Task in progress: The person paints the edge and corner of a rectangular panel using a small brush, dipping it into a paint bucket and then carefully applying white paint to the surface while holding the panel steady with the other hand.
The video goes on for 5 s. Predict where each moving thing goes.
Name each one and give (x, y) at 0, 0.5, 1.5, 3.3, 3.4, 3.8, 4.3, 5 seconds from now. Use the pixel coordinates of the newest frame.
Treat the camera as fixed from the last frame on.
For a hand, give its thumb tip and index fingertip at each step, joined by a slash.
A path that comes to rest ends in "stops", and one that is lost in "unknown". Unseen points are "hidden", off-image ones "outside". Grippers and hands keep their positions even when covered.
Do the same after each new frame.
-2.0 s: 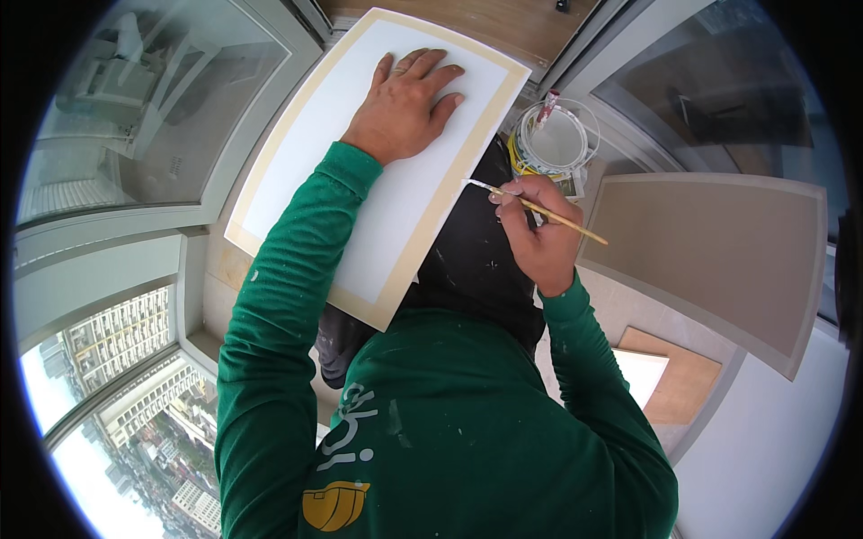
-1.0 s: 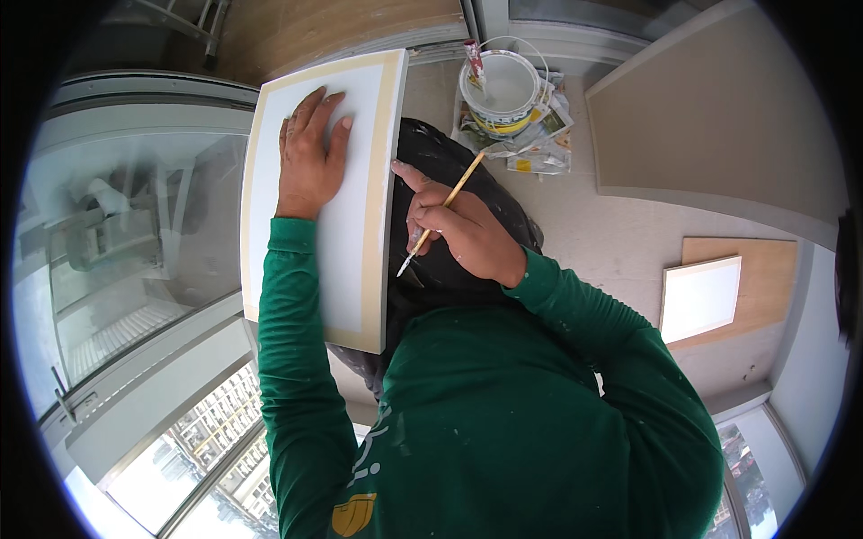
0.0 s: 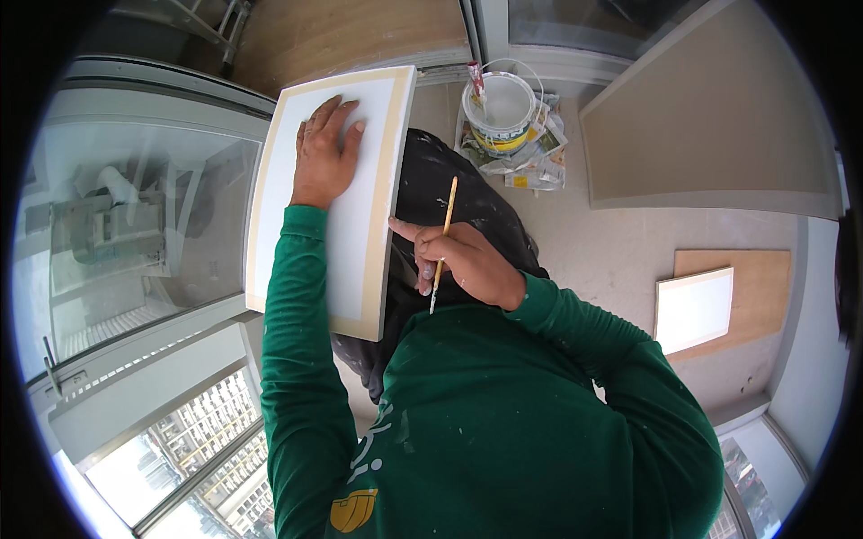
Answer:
thin wooden-handled paintbrush: (444, 243) (542, 167) (535, 87) hidden hidden hidden hidden (541, 119)
white panel with masking tape border: (328, 198) (329, 200) (334, 186) (334, 179) (333, 179) (333, 178) (334, 182) (336, 188)
right hand: (425, 244)/(390, 233) (528, 154)/(511, 162) (527, 71)/(523, 93) (505, 113)/(509, 116) (506, 113)/(510, 116) (508, 110)/(511, 115) (510, 116)/(513, 122) (539, 121)/(540, 118)

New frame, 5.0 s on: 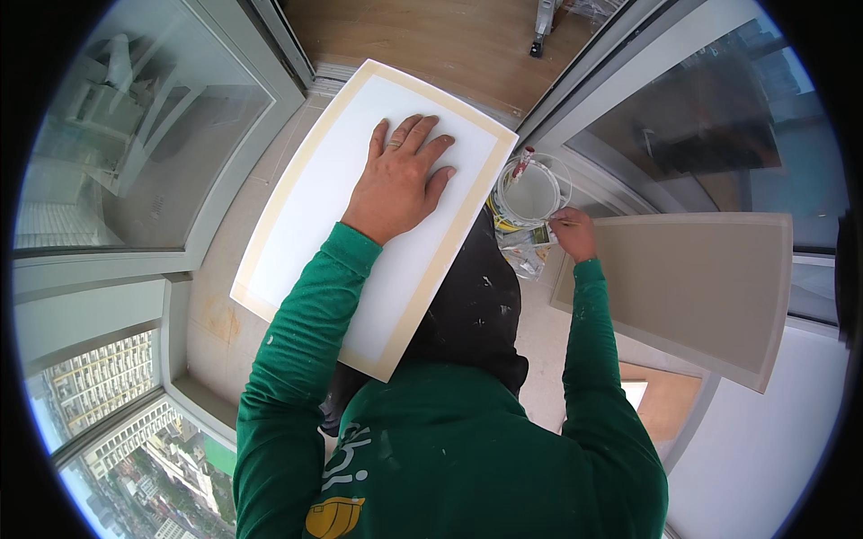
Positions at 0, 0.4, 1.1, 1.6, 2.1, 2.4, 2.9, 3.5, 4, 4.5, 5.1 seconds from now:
thin wooden-handled paintbrush: (553, 220) (554, 227) (551, 267) (493, 341) (483, 364) (488, 353) (488, 350) (488, 341) (495, 336) (492, 342) (504, 322)
right hand: (551, 221)/(552, 217) (554, 226)/(554, 222) (552, 269)/(553, 260) (471, 342)/(476, 334) (458, 361)/(462, 356) (462, 351)/(465, 346) (463, 347)/(467, 341) (465, 339)/(468, 331) (468, 334)/(471, 326) (466, 339)/(469, 330) (477, 318)/(482, 308)

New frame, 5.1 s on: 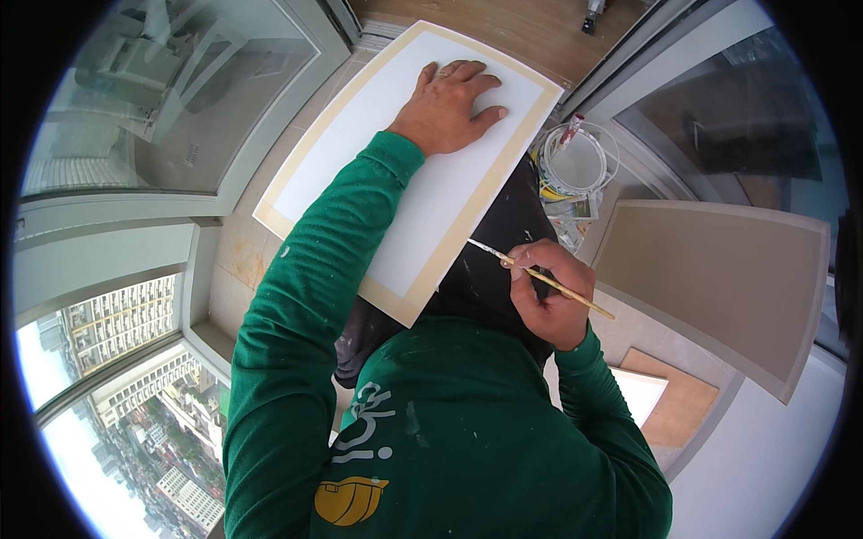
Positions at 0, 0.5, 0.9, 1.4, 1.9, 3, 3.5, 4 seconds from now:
thin wooden-handled paintbrush: (542, 278) (532, 290) (542, 267) (544, 270) (539, 274) (552, 264) (558, 260) (567, 250)
right hand: (514, 271)/(521, 259) (503, 285)/(507, 274) (514, 260)/(517, 248) (516, 259)/(521, 248) (511, 266)/(514, 255) (526, 257)/(531, 247) (530, 251)/(536, 241) (540, 243)/(550, 233)

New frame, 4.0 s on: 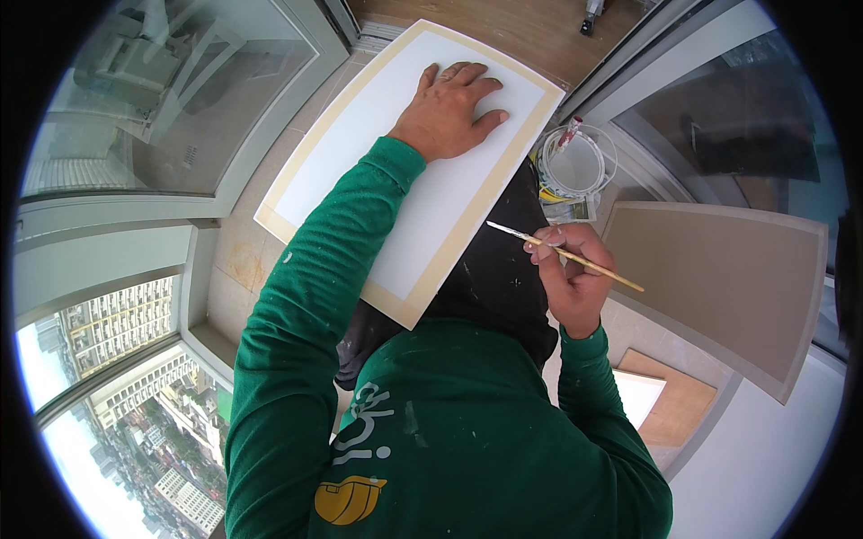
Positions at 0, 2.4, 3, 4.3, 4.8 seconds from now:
thin wooden-handled paintbrush: (566, 253) hidden (507, 339) (514, 311) (530, 285)
right hand: (539, 247)/(549, 236) (809, 419)/(812, 425) (476, 328)/(478, 316) (484, 293)/(491, 277) (501, 266)/(509, 251)

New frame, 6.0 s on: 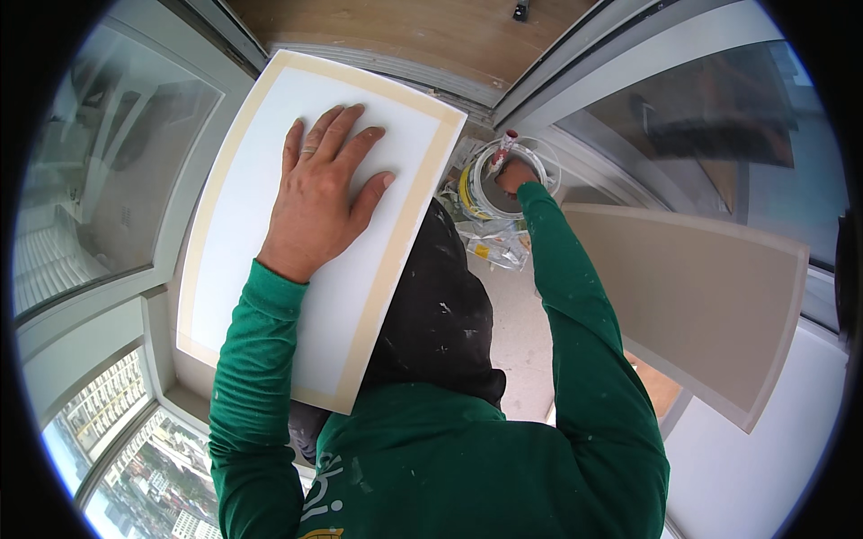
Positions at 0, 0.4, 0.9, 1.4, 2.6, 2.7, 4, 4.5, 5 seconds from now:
thin wooden-handled paintbrush: hidden hidden (541, 199) (545, 212) (446, 438) (443, 439) (430, 438) (426, 442) (423, 442)
left hand: (380, 172)/(377, 131) (382, 171)/(381, 131) (386, 168)/(383, 128) (398, 162)/(390, 122) (410, 158)/(400, 117) stops
right hand: (497, 178)/(502, 178) (500, 181)/(505, 182) (533, 205)/(533, 199) (540, 215)/(540, 208) (430, 430)/(426, 435) (428, 430)/(424, 436) (415, 430)/(408, 437) (410, 432)/(404, 440) (408, 433)/(399, 441)

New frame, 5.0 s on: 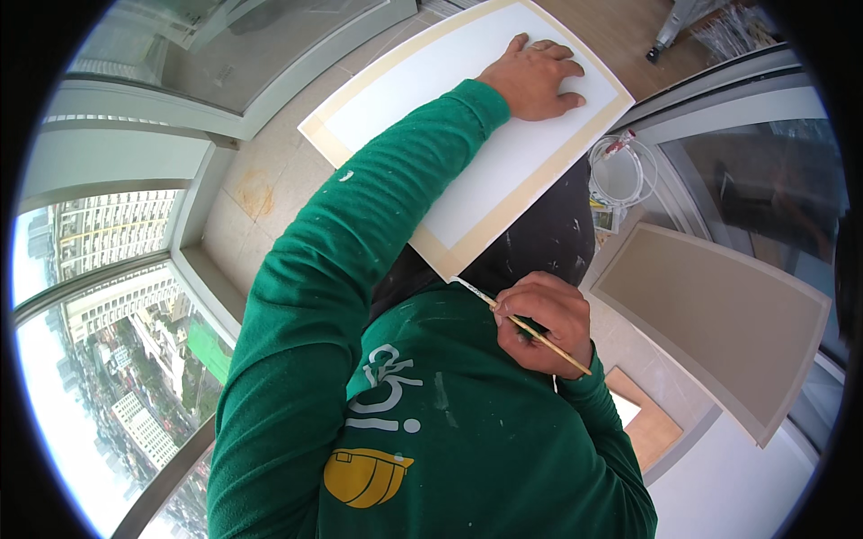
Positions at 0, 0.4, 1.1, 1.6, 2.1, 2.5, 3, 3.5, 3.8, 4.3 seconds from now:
thin wooden-handled paintbrush: (523, 325) (520, 329) (533, 316) (529, 322) (532, 314) (533, 313) (542, 310) stops
right hand: (503, 317)/(506, 310) (502, 318)/(505, 312) (510, 308)/(514, 300) (511, 312)/(515, 304) (512, 306)/(515, 299) (515, 305)/(518, 296) stops

